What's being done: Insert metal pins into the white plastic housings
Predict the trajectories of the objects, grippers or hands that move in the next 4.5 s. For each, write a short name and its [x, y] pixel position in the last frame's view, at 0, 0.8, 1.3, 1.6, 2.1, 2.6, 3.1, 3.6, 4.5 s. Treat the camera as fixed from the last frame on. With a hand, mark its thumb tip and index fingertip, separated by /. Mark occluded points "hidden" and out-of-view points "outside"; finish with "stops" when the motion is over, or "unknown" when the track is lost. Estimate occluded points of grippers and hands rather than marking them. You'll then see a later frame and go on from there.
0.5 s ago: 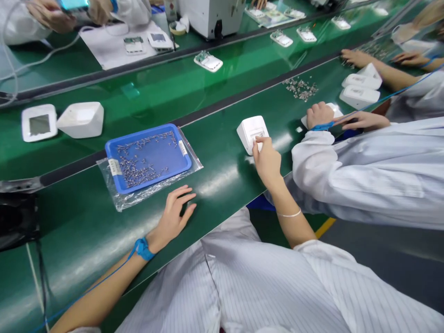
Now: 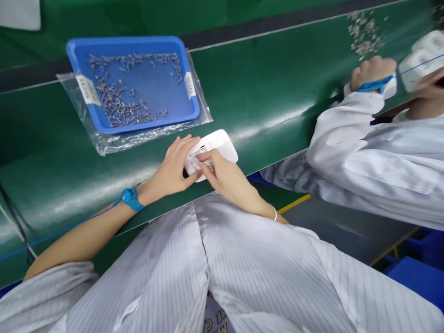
white plastic housing: [212, 154] [210, 153] [204, 159] [202, 161] [208, 158] [211, 161] outside outside outside
yellow-handled pressing tool: hidden hidden [204, 153] [191, 149] [207, 152] [220, 154] [231, 156] stops
left hand: [203, 173]/[201, 140] [207, 173]/[206, 139] [205, 158]/[206, 142] [207, 157]/[207, 141] [202, 172]/[203, 141] [232, 185]/[236, 139] outside [95, 35]/outside [150, 64]/[156, 67]
right hand: [199, 167]/[198, 163] [196, 158]/[201, 162] [207, 111]/[200, 140] [214, 90]/[186, 123] unknown

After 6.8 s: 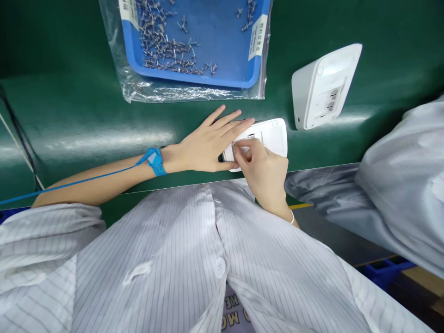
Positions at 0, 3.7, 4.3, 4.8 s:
left hand: [240, 168]/[258, 123] outside outside outside/[194, 6]
right hand: [238, 145]/[241, 146] [258, 226]/[256, 219] [251, 207]/[249, 207] [270, 151]/[271, 168]

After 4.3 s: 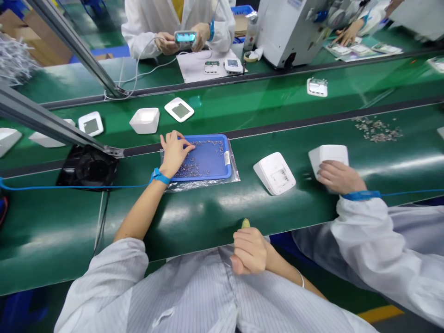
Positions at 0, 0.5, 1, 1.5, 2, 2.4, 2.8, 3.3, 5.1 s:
white plastic housing: [275, 173] [275, 173] [256, 196] [237, 208] [239, 206] [238, 206] [238, 208] [234, 212] [240, 208]
yellow-handled pressing tool: [246, 226] hidden hidden hidden hidden hidden hidden [229, 207] hidden
left hand: [192, 145]/[190, 147] [199, 153]/[198, 154] [231, 218]/[231, 215] [229, 212]/[218, 210] [234, 220]/[233, 194] [234, 220]/[236, 196] [236, 223]/[238, 199] [235, 212]/[237, 198] [238, 221]/[243, 186]
right hand: [233, 255]/[241, 263] [243, 214]/[251, 227] [245, 214]/[243, 203] [231, 218]/[229, 214] [230, 206]/[233, 206] [228, 207]/[232, 209] [228, 207]/[233, 209] [246, 188]/[224, 197] [258, 182]/[256, 194]

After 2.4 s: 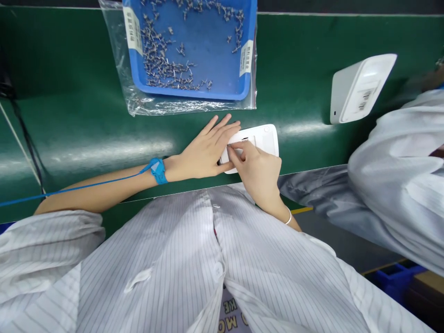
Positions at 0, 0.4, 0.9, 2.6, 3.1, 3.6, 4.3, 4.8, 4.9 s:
white plastic housing: [250, 146] [249, 148] [242, 154] [259, 149] hidden hidden hidden hidden hidden
yellow-handled pressing tool: hidden hidden [246, 146] hidden [276, 155] [278, 155] hidden hidden hidden
left hand: [239, 163]/[246, 132] [241, 166]/[249, 136] [243, 154]/[248, 135] [241, 163]/[262, 117] outside [197, 6]/[193, 12] [258, 69]/[243, 76] [258, 99]/[248, 102] [255, 103]/[248, 104]
right hand: [231, 146]/[235, 148] [232, 145]/[236, 148] [307, 111]/[234, 130] [302, 107]/[279, 130] [233, 136]/[236, 148] [234, 137]/[238, 148] [244, 115]/[242, 106] [248, 107]/[247, 106] [246, 108]/[246, 105]

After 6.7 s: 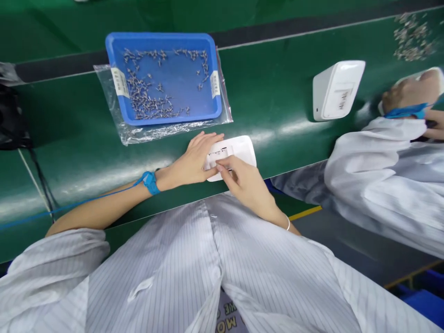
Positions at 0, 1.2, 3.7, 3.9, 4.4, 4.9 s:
white plastic housing: [230, 156] [231, 161] [238, 165] [234, 163] outside outside
yellow-handled pressing tool: hidden hidden [260, 175] [253, 168] [237, 152] [239, 154]
left hand: [223, 169]/[226, 138] [226, 181]/[235, 148] [239, 183]/[243, 136] [245, 185]/[260, 145] outside [162, 68]/[159, 67]
right hand: [220, 169]/[217, 170] [215, 165]/[219, 171] [250, 198]/[259, 207] [273, 133]/[265, 159] [202, 164]/[212, 173] [198, 162]/[207, 169]

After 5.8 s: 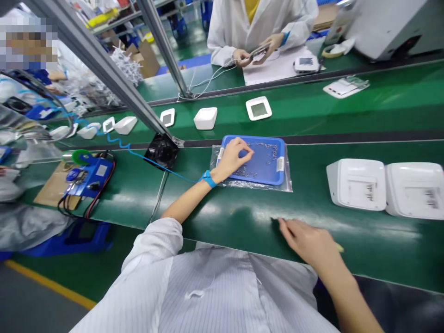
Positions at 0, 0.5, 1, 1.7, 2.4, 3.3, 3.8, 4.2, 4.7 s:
white plastic housing: [357, 184] [357, 184] [320, 202] [279, 211] [279, 220] [270, 215] [262, 215] [259, 215] [271, 219]
yellow-handled pressing tool: [337, 247] [346, 259] [356, 272] hidden hidden hidden [282, 221] [283, 222] hidden
left hand: [252, 154]/[252, 155] [271, 233]/[270, 233] [272, 229]/[275, 227] [272, 219]/[272, 211] [276, 249]/[282, 220] [281, 245]/[286, 220] [279, 230]/[285, 216] [280, 234]/[287, 216] [276, 235]/[288, 215]
right hand: [282, 223]/[288, 232] [316, 222]/[313, 223] [296, 213]/[298, 205] [282, 223]/[279, 220] [276, 230]/[275, 233] [279, 228]/[275, 231] [301, 202]/[284, 183] [291, 209]/[272, 203] unknown

